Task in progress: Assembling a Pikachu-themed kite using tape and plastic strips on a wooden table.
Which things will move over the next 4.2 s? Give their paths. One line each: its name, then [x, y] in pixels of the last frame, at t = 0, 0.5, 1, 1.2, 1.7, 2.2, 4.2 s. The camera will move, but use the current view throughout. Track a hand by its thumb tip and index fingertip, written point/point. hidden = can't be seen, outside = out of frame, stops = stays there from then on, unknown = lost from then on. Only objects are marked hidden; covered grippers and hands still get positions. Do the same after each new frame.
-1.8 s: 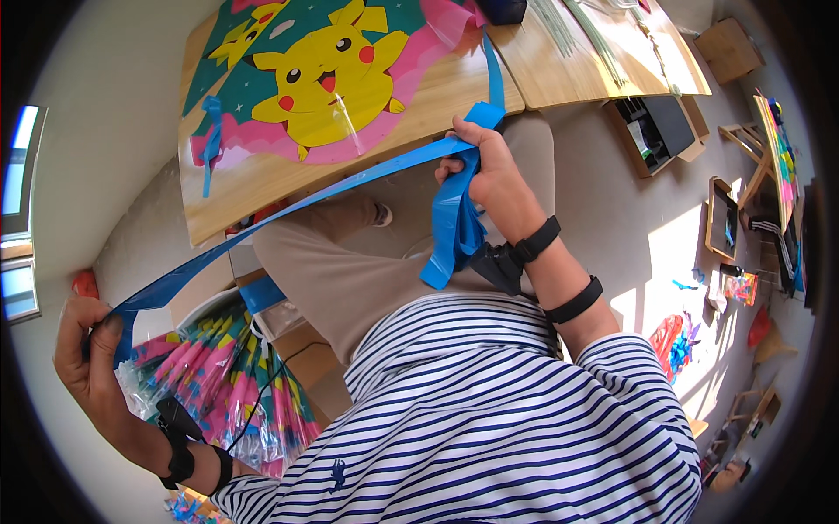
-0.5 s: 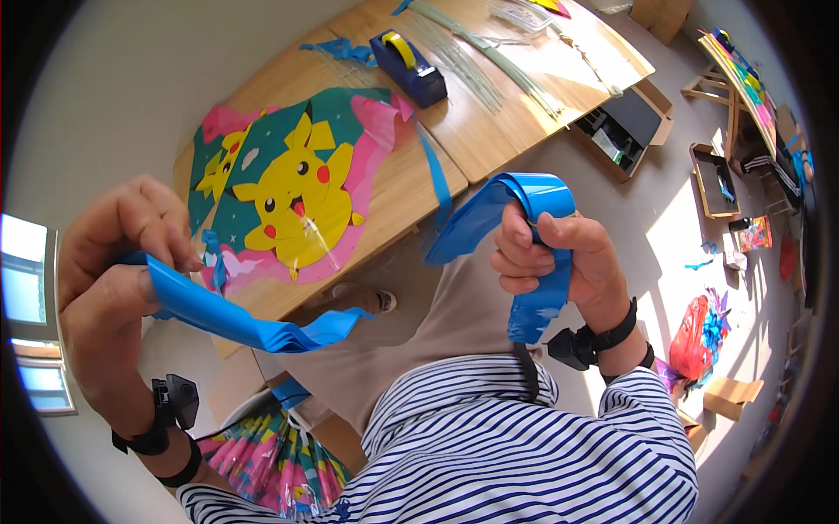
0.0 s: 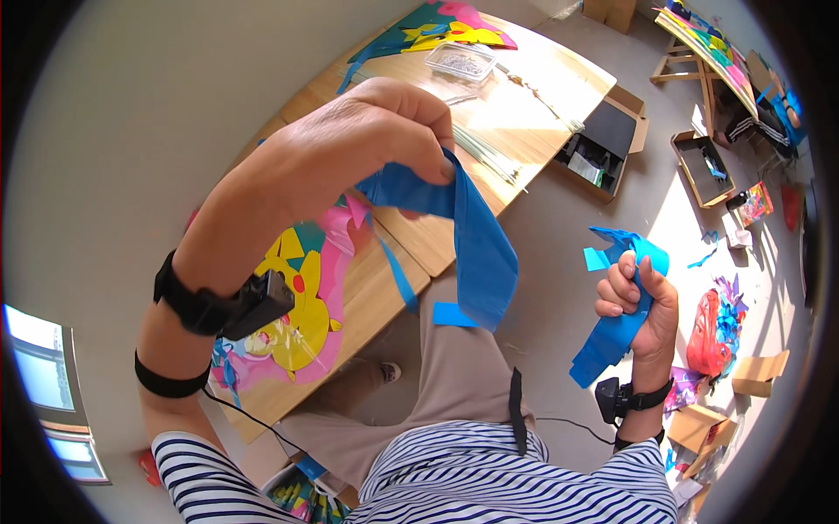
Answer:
bundle of blue plastic strips: [627, 295] [576, 218] [544, 220] [537, 218] [474, 277] [429, 284] [348, 59]
blue plastic strip: [475, 236] [323, 25] [419, 98] [413, 109] stops
left hand: [435, 166]/[435, 152] outside [454, 137]/[444, 135] [456, 163]/[445, 155] [454, 217]/[504, 233] [434, 221]/[455, 185] [337, 381]/[352, 360]
right hand: [653, 254]/[635, 275] [603, 238]/[594, 252] [565, 244]/[557, 257] [549, 247]/[545, 257] [459, 312]/[458, 313] [433, 325]/[435, 321] outside

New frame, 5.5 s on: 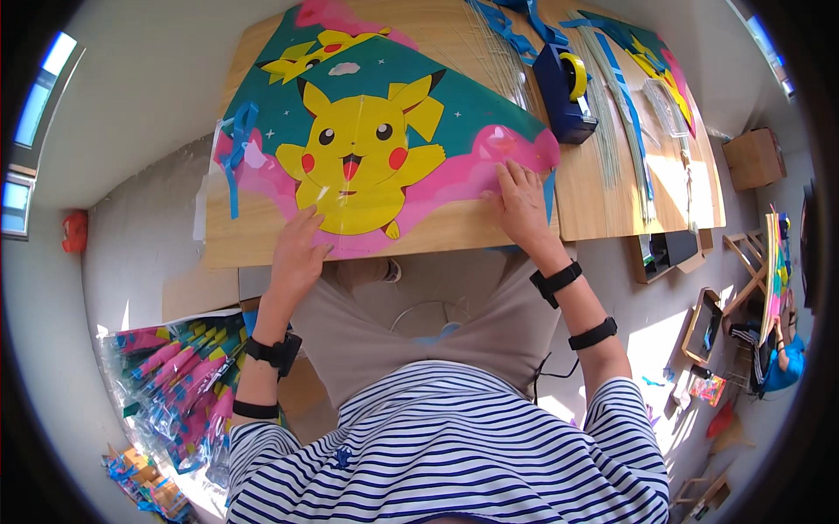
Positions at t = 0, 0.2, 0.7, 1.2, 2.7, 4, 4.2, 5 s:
Pikachu kite sheet: [357, 135] [358, 133] [357, 125] [356, 118] stops
blue plastic strip: [631, 115] [631, 115] [631, 115] [631, 115] [633, 118] [432, 216] [476, 241] [481, 265]
left hand: [328, 246]/[320, 218] [346, 243]/[336, 211] [349, 236]/[339, 204] [344, 233]/[337, 200] [346, 285]/[340, 267] [414, 271]/[418, 262] [522, 304]/[534, 284] [595, 260]/[595, 256]
right hand: [490, 192]/[503, 164] [497, 186]/[514, 160] [487, 137]/[505, 126] [461, 161]/[472, 146] [652, 172]/[654, 179] [612, 200]/[638, 204] stops

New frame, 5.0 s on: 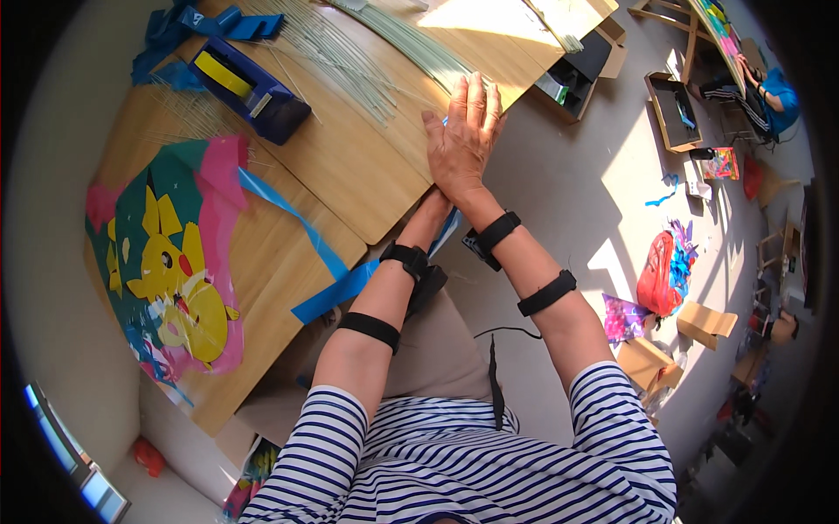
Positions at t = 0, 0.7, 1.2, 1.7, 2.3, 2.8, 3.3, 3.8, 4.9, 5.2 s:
blue plastic strip: [361, 279] [445, 287] [416, 325] [309, 371] [287, 403] [289, 437] [276, 417] [276, 395] [295, 483] [275, 468]
blue plastic strip: hidden hidden [456, 166] [381, 70] [328, 14] [320, 15] [331, 8] [338, 4] [323, 51] [323, 51]
left hand: [473, 172]/[473, 162] [501, 227]/[499, 223] [422, 302]/[432, 273] [313, 374]/[317, 356] [321, 387]/[320, 368] [293, 401]/[300, 388] [292, 403]/[295, 390] [290, 388]/[293, 375] [277, 435]/[278, 428] [274, 445]/[256, 425]
right hand: [423, 114]/[464, 81] [532, 193]/[528, 190] [408, 72]/[396, 71] unknown

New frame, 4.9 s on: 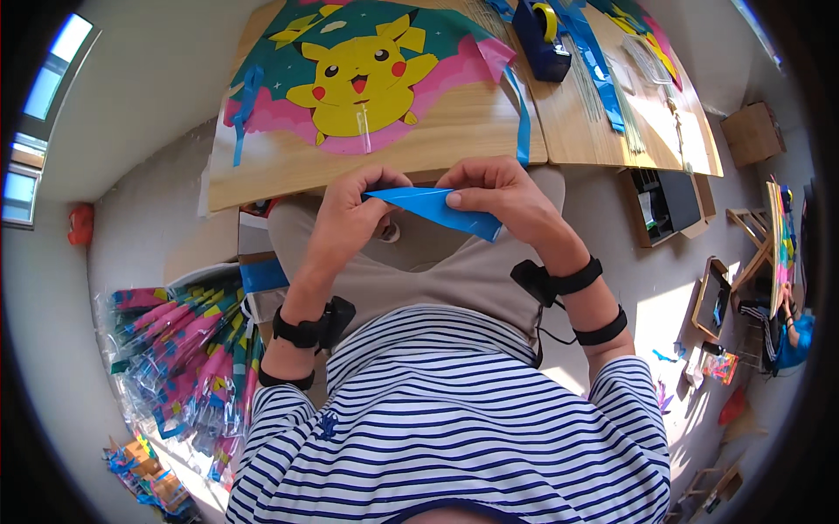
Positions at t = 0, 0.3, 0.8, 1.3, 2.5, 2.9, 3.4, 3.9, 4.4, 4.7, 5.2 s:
blue plastic strip: [433, 207] [459, 163] [436, 186] [355, 213] [340, 194] [324, 186] [355, 171] [365, 162] [362, 158] stops
left hand: [396, 194]/[405, 190] [374, 203]/[372, 179] [348, 231]/[350, 232] [347, 204]/[350, 202] [241, 177]/[237, 168] [316, 181]/[318, 175] [336, 156]/[334, 134] [368, 190]/[370, 162] [367, 183]/[371, 159] [365, 183]/[371, 160] [361, 188]/[367, 166]
right hand: [450, 197]/[442, 193] [460, 145]/[456, 144] [551, 119]/[551, 115] [367, 196]/[373, 178] [451, 210]/[454, 207] [337, 211]/[336, 170] [370, 196]/[374, 200] [380, 204]/[386, 208] [393, 156]/[400, 141] [407, 154]/[411, 117] unknown

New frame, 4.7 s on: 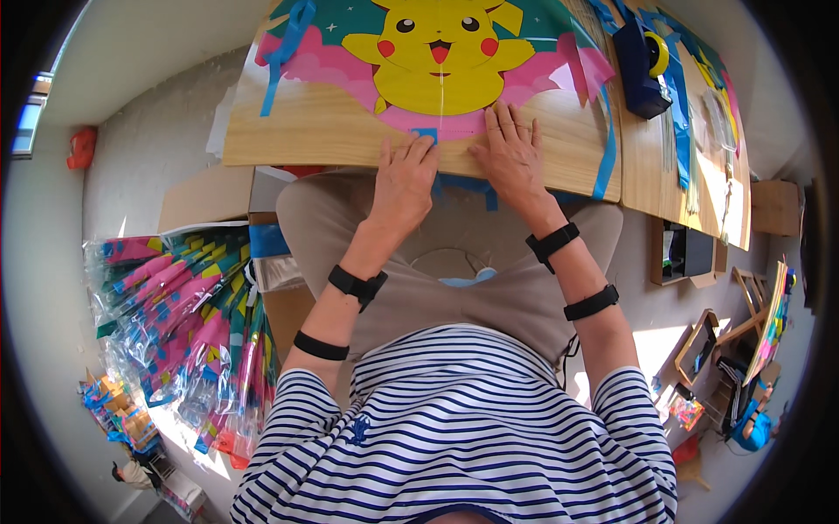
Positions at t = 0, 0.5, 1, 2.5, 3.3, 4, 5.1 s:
left hand: [423, 172]/[436, 148] [416, 177]/[429, 153] [421, 176]/[435, 148] [421, 173]/[431, 153] [417, 181]/[428, 151] [411, 184]/[422, 154] [410, 184]/[422, 154]

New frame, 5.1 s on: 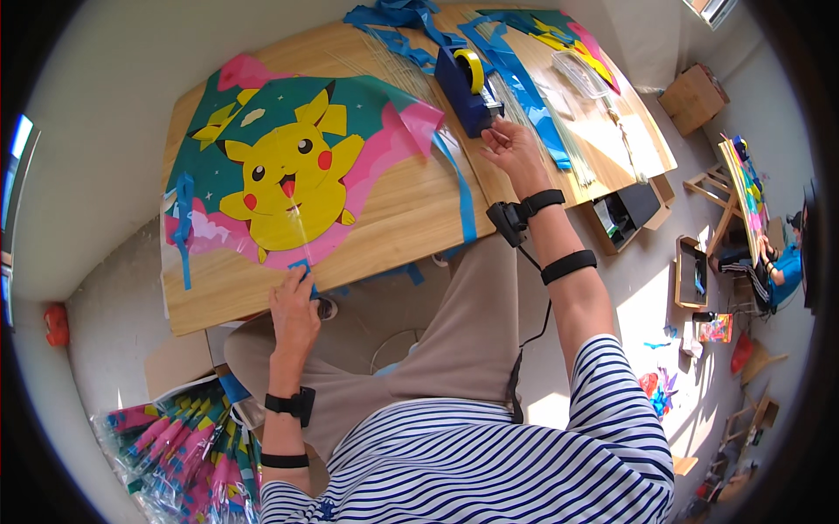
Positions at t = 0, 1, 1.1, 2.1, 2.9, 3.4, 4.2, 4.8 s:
piece of clear tape: [494, 118] [495, 122] [504, 118] [302, 244] [299, 255] [300, 255] [306, 254] [308, 258]
right hand: [498, 117]/[496, 121] [492, 121]/[498, 132] [501, 116]/[503, 129] [309, 240]/[306, 237] [300, 249]/[303, 249] [301, 246]/[304, 248] [301, 247]/[299, 236] [306, 258]/[306, 242]

